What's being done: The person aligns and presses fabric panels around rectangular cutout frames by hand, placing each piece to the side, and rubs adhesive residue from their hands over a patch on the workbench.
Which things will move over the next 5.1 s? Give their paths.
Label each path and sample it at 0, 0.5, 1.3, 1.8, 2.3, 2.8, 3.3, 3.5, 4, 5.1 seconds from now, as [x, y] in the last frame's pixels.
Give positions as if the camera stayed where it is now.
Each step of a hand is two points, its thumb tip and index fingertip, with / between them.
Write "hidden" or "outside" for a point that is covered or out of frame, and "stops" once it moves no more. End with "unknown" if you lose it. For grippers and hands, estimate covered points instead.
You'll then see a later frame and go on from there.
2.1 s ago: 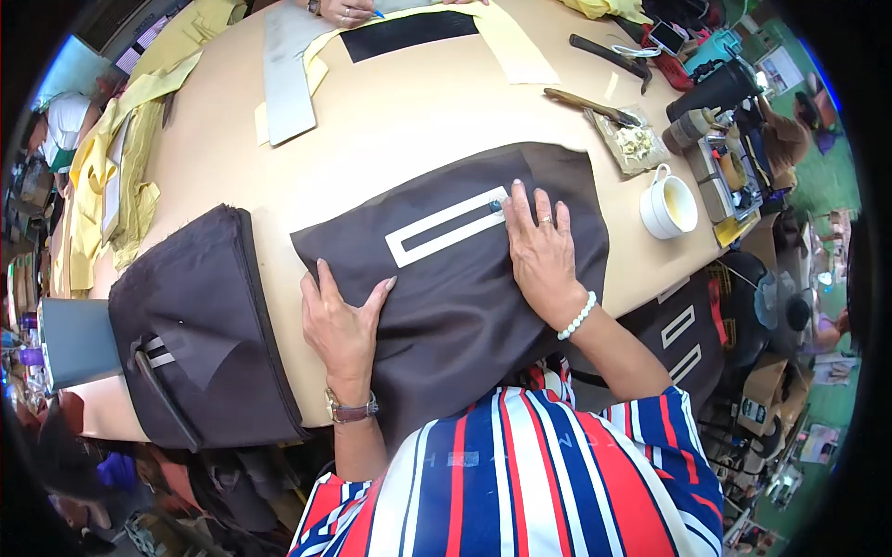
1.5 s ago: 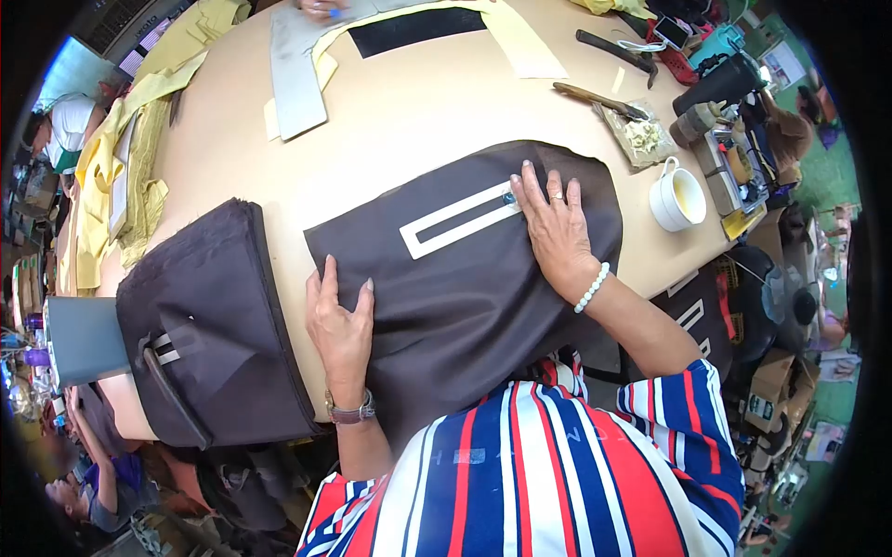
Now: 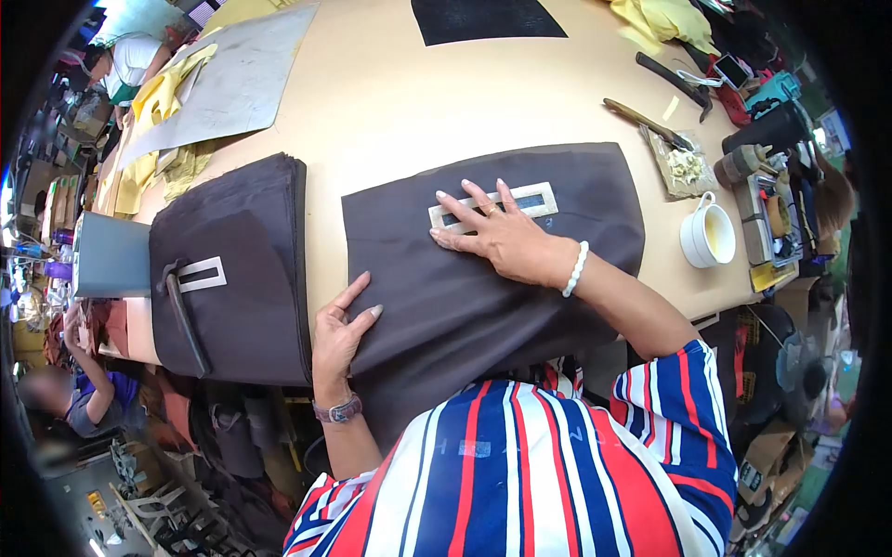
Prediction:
dark brown fabric panel with rectangular cutout frame: [481, 278] [482, 283] [500, 262] [471, 149] [476, 56] [499, 239] [487, 243] [485, 241] [486, 242] [480, 216]
left hand: [379, 308]/[369, 275] [382, 314]/[372, 275] [358, 304]/[328, 255] [302, 33]/[301, 13] [289, 132]/[290, 100] [377, 340]/[372, 291] [377, 232]/[377, 208] [376, 231]/[377, 207] [375, 219]/[374, 196] [355, 170]/[354, 158]
right hand: [479, 243]/[437, 231] [469, 245]/[439, 232] [651, 277]/[673, 246] [601, 7]/[597, 4] [670, 52]/[686, 29] [646, 274]/[676, 235] [603, 151]/[633, 127] [589, 175]/[619, 133] [613, 142]/[641, 110] [589, 113]/[618, 76]

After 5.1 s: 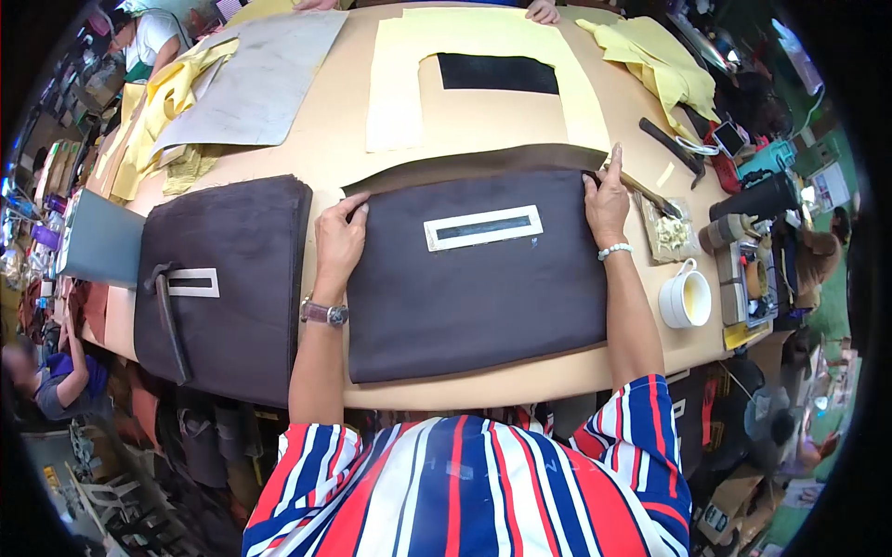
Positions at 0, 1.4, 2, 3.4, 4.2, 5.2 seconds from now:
dark brown fabric panel with rectangular cutout frame: [477, 267] [463, 252] [475, 263] [496, 253] [690, 413] [652, 419]
left hand: [363, 207]/[363, 194] [573, 277]/[570, 231] [398, 319]/[377, 276] [367, 205]/[320, 171] [626, 387]/[647, 380] [602, 389]/[594, 381]
right hand: [589, 178]/[623, 145] [575, 149]/[602, 122] [530, 180]/[550, 145] [589, 177]/[640, 171] [722, 430]/[740, 424] [707, 366]/[722, 363]

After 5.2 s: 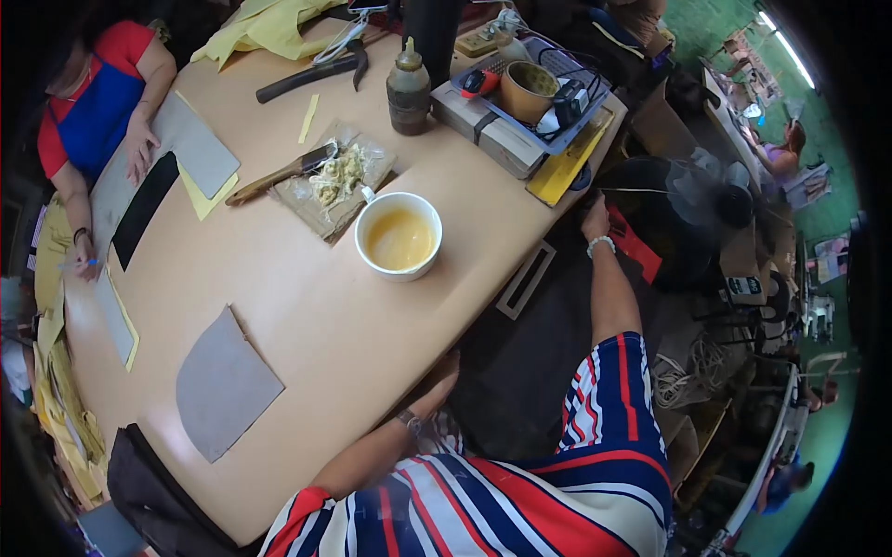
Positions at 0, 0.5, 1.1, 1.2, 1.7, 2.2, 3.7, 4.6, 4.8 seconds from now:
dark brown fabric panel with rectangular cutout frame: [537, 341] [558, 355] stops
plastic-wrapped patch with adhesive residue: [333, 181] [333, 181] [330, 181] [320, 188] [260, 244] [260, 247] [247, 250] stops
wooden-handled glue brush: [283, 174] [283, 174] [266, 184] [259, 180] [178, 265] [159, 302] stops
left hand: [457, 354]/[448, 348] [476, 363]/[475, 360] [315, 238]/[315, 221] [297, 239]/[297, 230] [241, 304]/[244, 298] [240, 302]/[248, 296] [248, 300]/[251, 292] stops
right hand: [581, 209]/[597, 189] [613, 194]/[647, 191] [321, 298]/[307, 207] [306, 308]/[287, 222] [293, 233]/[278, 194] [294, 257]/[303, 242] [250, 247]/[266, 283] [281, 233]/[276, 237] [266, 215]/[269, 213]

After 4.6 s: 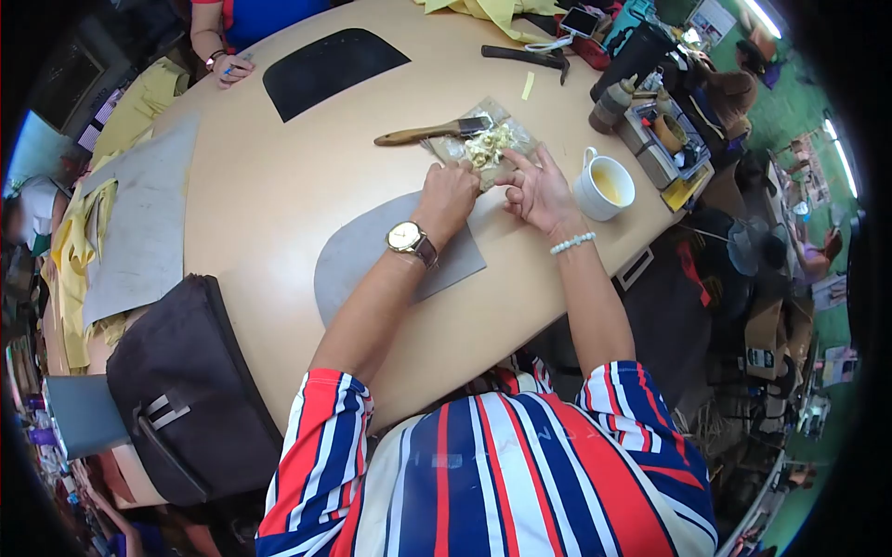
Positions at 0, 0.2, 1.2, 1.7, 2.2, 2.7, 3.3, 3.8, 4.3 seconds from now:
left hand: [468, 185]/[469, 185] [467, 186]/[468, 185] [468, 188]/[469, 183] [469, 187]/[470, 181] [467, 187]/[469, 181] [469, 187]/[470, 182] [522, 177]/[480, 146] [529, 194]/[527, 198] [465, 167]/[446, 143]
right hand: [541, 144]/[506, 151] [558, 125]/[523, 129] [490, 163]/[491, 168] [543, 144]/[498, 161] [504, 140]/[499, 184] [544, 147]/[492, 162] [588, 174]/[514, 142] [575, 202]/[510, 161] [507, 170]/[497, 150]

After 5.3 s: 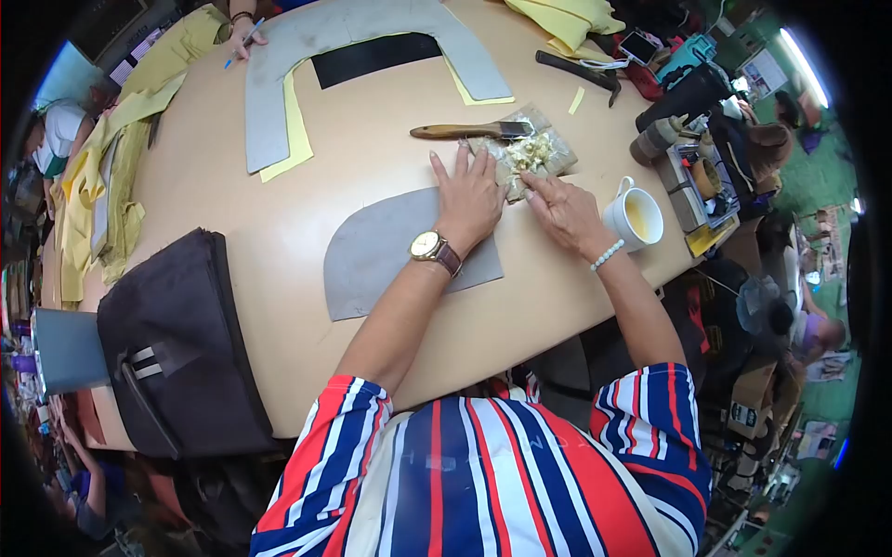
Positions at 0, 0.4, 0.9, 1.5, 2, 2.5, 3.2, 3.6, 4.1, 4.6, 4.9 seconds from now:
left hand: [503, 186]/[489, 156] [502, 184]/[489, 156] [538, 179]/[506, 134] [609, 325]/[616, 251] [567, 265]/[560, 206] [570, 272]/[572, 221] [575, 202]/[558, 186] [588, 292]/[572, 231] [494, 187]/[556, 203] [500, 194]/[565, 200] [570, 252]/[596, 225]
right hand: [532, 195]/[525, 173] [578, 155]/[537, 147] [586, 218]/[526, 174] [644, 267]/[588, 211] [524, 281]/[558, 225] [523, 273]/[555, 223] [524, 303]/[545, 248] [557, 253]/[588, 206] [533, 297]/[529, 252] [556, 282]/[526, 242] [617, 265]/[605, 217]

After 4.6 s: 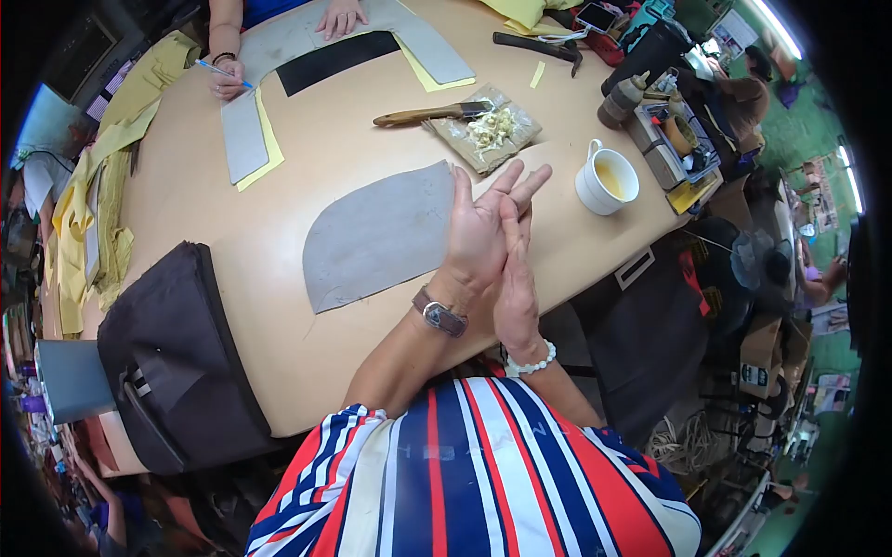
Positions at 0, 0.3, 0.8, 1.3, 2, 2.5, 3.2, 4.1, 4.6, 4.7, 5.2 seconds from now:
plastic-wrapped patch with adhesive residue: [486, 130] [486, 130] [486, 130] [486, 130] [486, 130] [486, 130] [560, 114] [552, 101] stops
wooden-handled glue brush: [432, 114] [432, 114] [432, 114] [432, 114] [432, 114] [432, 114] [516, 93] [511, 78] stops
left hand: [457, 166]/[527, 165] [529, 208]/[560, 183] [621, 300]/[642, 268] [582, 306]/[594, 333] [614, 300]/[624, 323] [507, 210]/[516, 211] [474, 209]/[470, 170] [546, 295]/[552, 230] [532, 266]/[529, 219] [530, 263]/[528, 218] [525, 259]/[523, 217]
right hand: [520, 241]/[488, 208] [582, 216]/[567, 174] [687, 308]/[680, 249] [590, 340]/[606, 300] [587, 336]/[596, 322] [533, 100]/[539, 82] [584, 90]/[590, 72] [537, 152]/[509, 164] [518, 168]/[513, 172] [533, 151]/[529, 156] [584, 95]/[588, 103]

